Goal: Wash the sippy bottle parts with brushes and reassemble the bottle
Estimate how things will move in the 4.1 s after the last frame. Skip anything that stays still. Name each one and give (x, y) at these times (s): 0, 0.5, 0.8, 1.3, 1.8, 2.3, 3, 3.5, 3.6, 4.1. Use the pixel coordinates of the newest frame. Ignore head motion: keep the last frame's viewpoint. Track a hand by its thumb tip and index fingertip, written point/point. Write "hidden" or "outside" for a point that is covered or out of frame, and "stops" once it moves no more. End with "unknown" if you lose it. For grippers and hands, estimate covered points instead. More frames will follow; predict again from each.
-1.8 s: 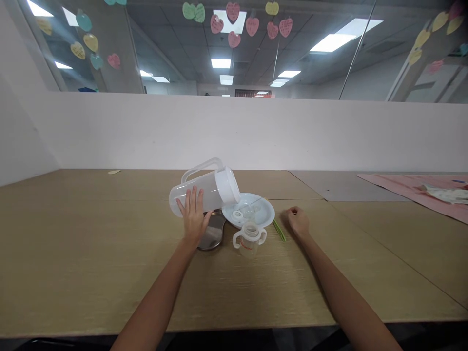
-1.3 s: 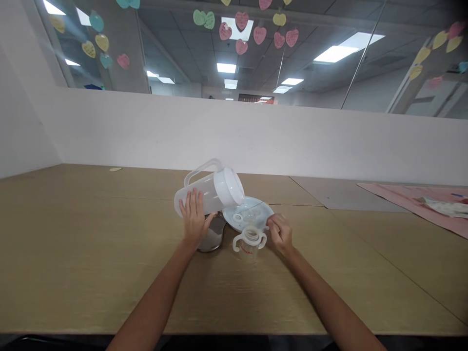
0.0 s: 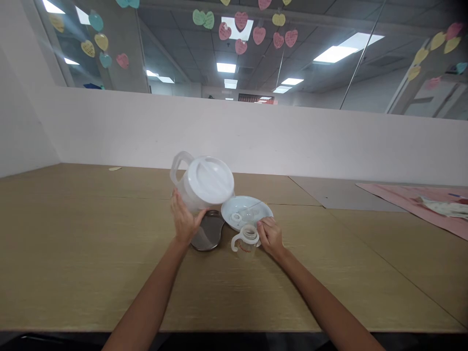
translucent pitcher with white lid: (201, 186) (180, 190) stops
yellow sponge brush with green handle: hidden hidden hidden hidden hidden (271, 211) (279, 193) (268, 197) (269, 197) (263, 198)
thin straw with white weighted ball: hidden hidden hidden hidden hidden hidden (255, 193) (253, 191) (251, 188) (247, 181)
left hand: (207, 210)/(178, 192) (193, 203)/(162, 197) unknown
right hand: (259, 225)/(260, 236) (258, 224)/(259, 236) (259, 222)/(258, 232) (275, 217)/(276, 225) (268, 222)/(271, 225) (267, 220)/(271, 225) (283, 209)/(281, 211) (272, 212)/(272, 210) (274, 211)/(274, 209) (271, 213)/(268, 206)

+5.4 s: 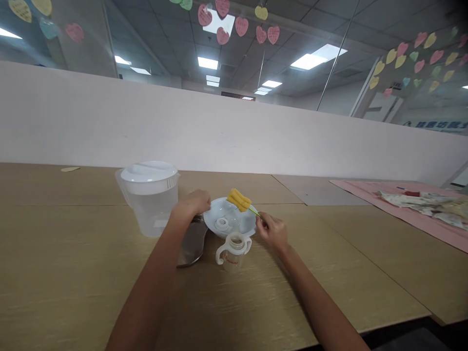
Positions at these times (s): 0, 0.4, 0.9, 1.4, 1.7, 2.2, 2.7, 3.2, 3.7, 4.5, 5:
yellow sponge brush with green handle: (246, 205) (249, 205) (249, 206) (248, 204) (249, 204) (250, 203) (250, 203) (246, 210) (248, 211) (246, 211) (241, 215)
clear plastic bottle cap: hidden hidden hidden hidden hidden hidden (224, 193) (234, 202) (235, 200) (229, 200) (228, 203)
left hand: (207, 212)/(209, 213) (240, 199)/(239, 199) (243, 202)/(242, 203) (232, 197)/(230, 200) (208, 198)/(211, 197) (238, 221)/(232, 214) (229, 200)/(228, 195) (237, 215)/(245, 188) (242, 215)/(246, 195) (232, 214)/(239, 196) (233, 216)/(241, 198)
right hand: (258, 219)/(257, 217) (260, 217)/(259, 216) (258, 217)/(257, 217) (259, 217)/(258, 217) (260, 216)/(259, 216) (261, 215)/(260, 217) (261, 215)/(260, 216) (258, 221)/(258, 219) (257, 220)/(259, 223) (257, 222)/(257, 223) (251, 226)/(254, 227)

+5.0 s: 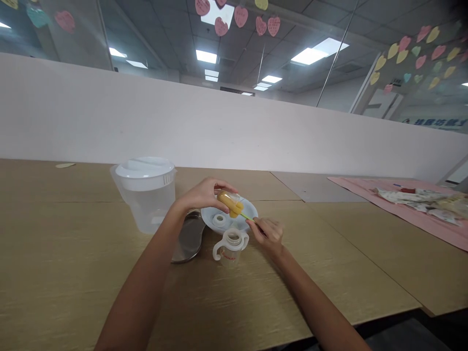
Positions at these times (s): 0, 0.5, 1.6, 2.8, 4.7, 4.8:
yellow sponge brush with green handle: (238, 212) (244, 212) (253, 209) (240, 213) (247, 199) (247, 199)
clear plastic bottle cap: (225, 200) (233, 201) (241, 200) (225, 202) (192, 222) (193, 223)
left hand: (230, 213)/(238, 194) (233, 219)/(245, 198) (245, 218)/(253, 197) (235, 219)/(245, 199) (197, 226)/(197, 219) (197, 227)/(197, 220)
right hand: (248, 222)/(251, 224) (252, 220)/(254, 221) (257, 215)/(255, 227) (246, 223)/(249, 230) (254, 210)/(251, 219) (255, 210)/(251, 220)

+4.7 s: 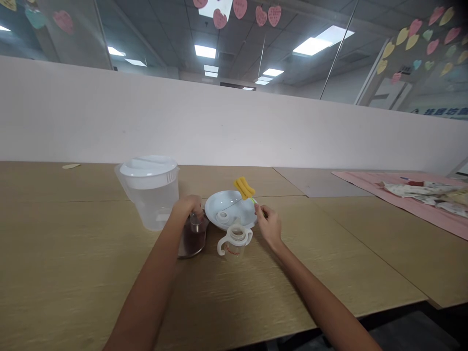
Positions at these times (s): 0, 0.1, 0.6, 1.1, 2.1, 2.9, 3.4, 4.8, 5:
yellow sponge brush with green handle: (250, 195) (250, 195) (250, 195) (249, 195) (257, 193) (247, 199) (251, 200) (250, 205) (249, 205)
thin straw with white weighted ball: hidden hidden (186, 218) (186, 231) stops
clear silicone nipple: hidden hidden hidden hidden hidden (227, 186) (229, 182) (234, 194) (233, 195)
left hand: (201, 222)/(201, 216) (201, 224)/(201, 217) (194, 220)/(192, 216) (195, 222)/(193, 216) (239, 216)/(240, 214) (226, 183)/(226, 181) (226, 181)/(227, 176) (232, 195)/(234, 191) (230, 196)/(234, 191)
right hand: (257, 206)/(254, 215) (257, 206)/(255, 216) (257, 206)/(254, 215) (257, 206)/(254, 215) (264, 204)/(261, 213) (256, 210)/(256, 216) (258, 211)/(258, 219) (255, 215)/(255, 220) (254, 215)/(255, 221)

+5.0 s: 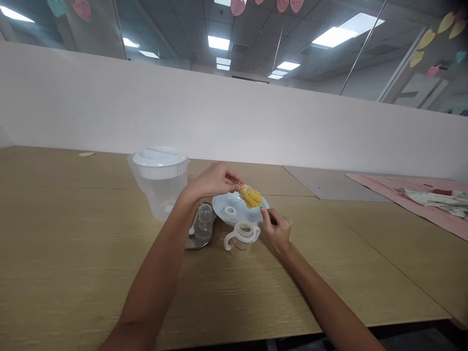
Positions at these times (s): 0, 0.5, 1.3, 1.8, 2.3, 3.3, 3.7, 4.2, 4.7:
clear silicone nipple: (244, 190) (239, 191) (204, 207) (202, 228) stops
white screw collar ring: (230, 211) (230, 211) (230, 211) (230, 211) (234, 199) (241, 177) (242, 175) (246, 188) (247, 185)
left hand: (240, 191)/(244, 187) (237, 190)/(243, 188) (212, 207)/(200, 207) (208, 216)/(204, 214) (230, 213)/(230, 211) (239, 185)/(237, 189) (242, 182)/(241, 183) (244, 195)/(248, 180) (245, 194)/(248, 179)

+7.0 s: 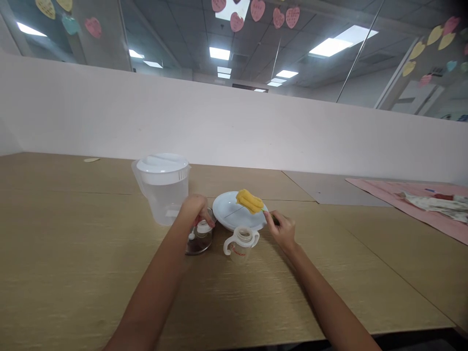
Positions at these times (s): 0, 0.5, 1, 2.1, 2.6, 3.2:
yellow sponge brush with green handle: (258, 207) (262, 206) (278, 196) (251, 204) (279, 197) (269, 212)
clear sippy bottle with white handles: (241, 243) (241, 243) hidden (236, 193) (234, 183) (261, 250)
left hand: (214, 228)/(210, 218) (229, 228)/(227, 221) unknown
right hand: (265, 215)/(268, 223) (269, 214)/(270, 222) (282, 211)/(277, 212) (267, 217)/(264, 208) (288, 212)/(286, 214) (269, 224)/(274, 224)

